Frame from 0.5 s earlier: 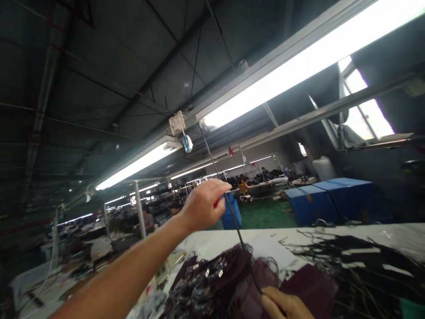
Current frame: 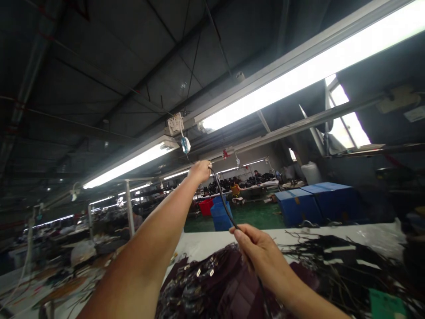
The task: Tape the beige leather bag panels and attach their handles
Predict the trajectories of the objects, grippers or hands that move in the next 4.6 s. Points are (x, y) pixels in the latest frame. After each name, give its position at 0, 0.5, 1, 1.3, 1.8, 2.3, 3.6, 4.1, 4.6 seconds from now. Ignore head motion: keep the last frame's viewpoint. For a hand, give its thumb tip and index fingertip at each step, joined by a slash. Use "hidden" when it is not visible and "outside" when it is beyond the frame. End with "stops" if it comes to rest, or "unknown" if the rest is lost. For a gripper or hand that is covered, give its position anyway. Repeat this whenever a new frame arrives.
black power cord: (229, 215) (232, 227) (230, 226) (225, 221) (236, 220) (290, 262) outside outside outside
green metal box device: (388, 306) hidden hidden hidden hidden hidden hidden (398, 305) (381, 284)
left hand: (211, 167)/(212, 168) (209, 172)/(212, 167) (211, 178)/(214, 177) (224, 171)/(224, 171) (221, 181)/(220, 180) (277, 255)/(279, 234) (343, 284)/(347, 290) (380, 296)/(385, 300) (365, 279)/(363, 274)

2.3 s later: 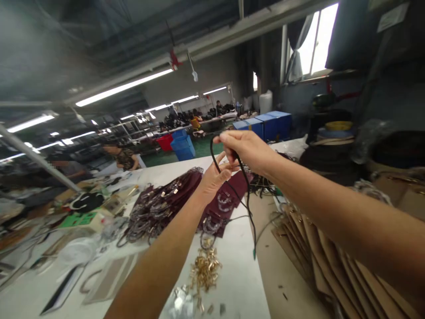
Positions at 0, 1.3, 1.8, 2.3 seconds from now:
black power cord: (244, 177) (265, 198) (275, 209) (273, 195)
left hand: (233, 174)/(235, 154) (265, 179)/(265, 181) (280, 180)/(281, 181) (277, 173)/(277, 171)

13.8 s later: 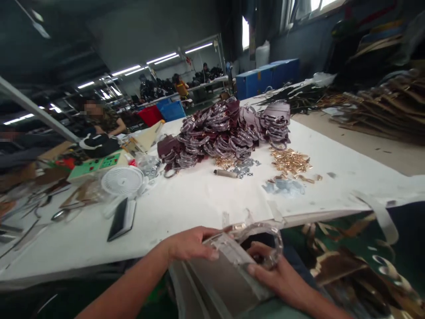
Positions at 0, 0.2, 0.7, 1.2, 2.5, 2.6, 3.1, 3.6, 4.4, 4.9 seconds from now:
beige leather bag panel: (219, 282) (216, 286) (202, 253) (207, 253) (199, 251) (198, 252) (199, 254) (203, 254) stops
small silver metal plate: hidden hidden hidden hidden hidden hidden (267, 187) (225, 212) stops
left hand: (218, 256)/(229, 242) (224, 253)/(230, 228) (226, 222)/(232, 212) (224, 216)/(225, 206) (226, 226)/(227, 213) (225, 227)/(226, 213) (225, 229)/(224, 214) (225, 230)/(224, 215) (225, 227)/(224, 214) (224, 219)/(226, 213)
right hand: (249, 265)/(248, 266) (259, 268)/(257, 281) (248, 261)/(252, 291) (236, 217)/(232, 213) (236, 213)/(230, 206) (247, 202)/(244, 196) (270, 189)/(270, 187) (226, 210)/(228, 214) (231, 212)/(236, 218) (230, 211)/(236, 218)

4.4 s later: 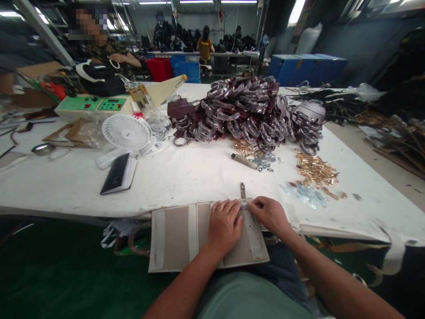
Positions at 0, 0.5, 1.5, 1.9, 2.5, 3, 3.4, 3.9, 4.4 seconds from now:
small silver metal washer: hidden hidden hidden hidden (272, 170) (252, 220) (252, 222) (251, 225) (252, 226)
left hand: (242, 217)/(243, 204) (242, 209)/(245, 203) stops
right hand: (250, 204)/(253, 211) (250, 203)/(254, 211) (249, 204)/(250, 205) (271, 186)/(269, 184) (271, 172)/(273, 173) (252, 224)/(251, 223) (251, 222)/(251, 224) (251, 227)/(247, 222) (251, 171)/(251, 165)

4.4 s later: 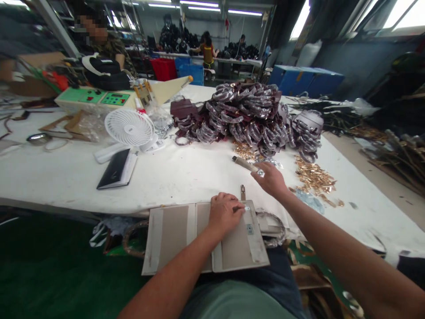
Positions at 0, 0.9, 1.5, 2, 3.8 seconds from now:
beige leather bag panel: (205, 237) (209, 235) (211, 239) (213, 245) (216, 241)
tape-wrapped metal hand tool: (247, 165) (267, 198) (256, 193) (243, 194) hidden
left hand: (244, 210)/(245, 209) (245, 208)/(246, 207) (242, 207)/(237, 202) (245, 209)/(235, 204) (241, 266)/(257, 240)
right hand: (253, 174)/(253, 167) (274, 177)/(273, 189) (249, 190)/(253, 202) (234, 194)/(242, 203) unknown

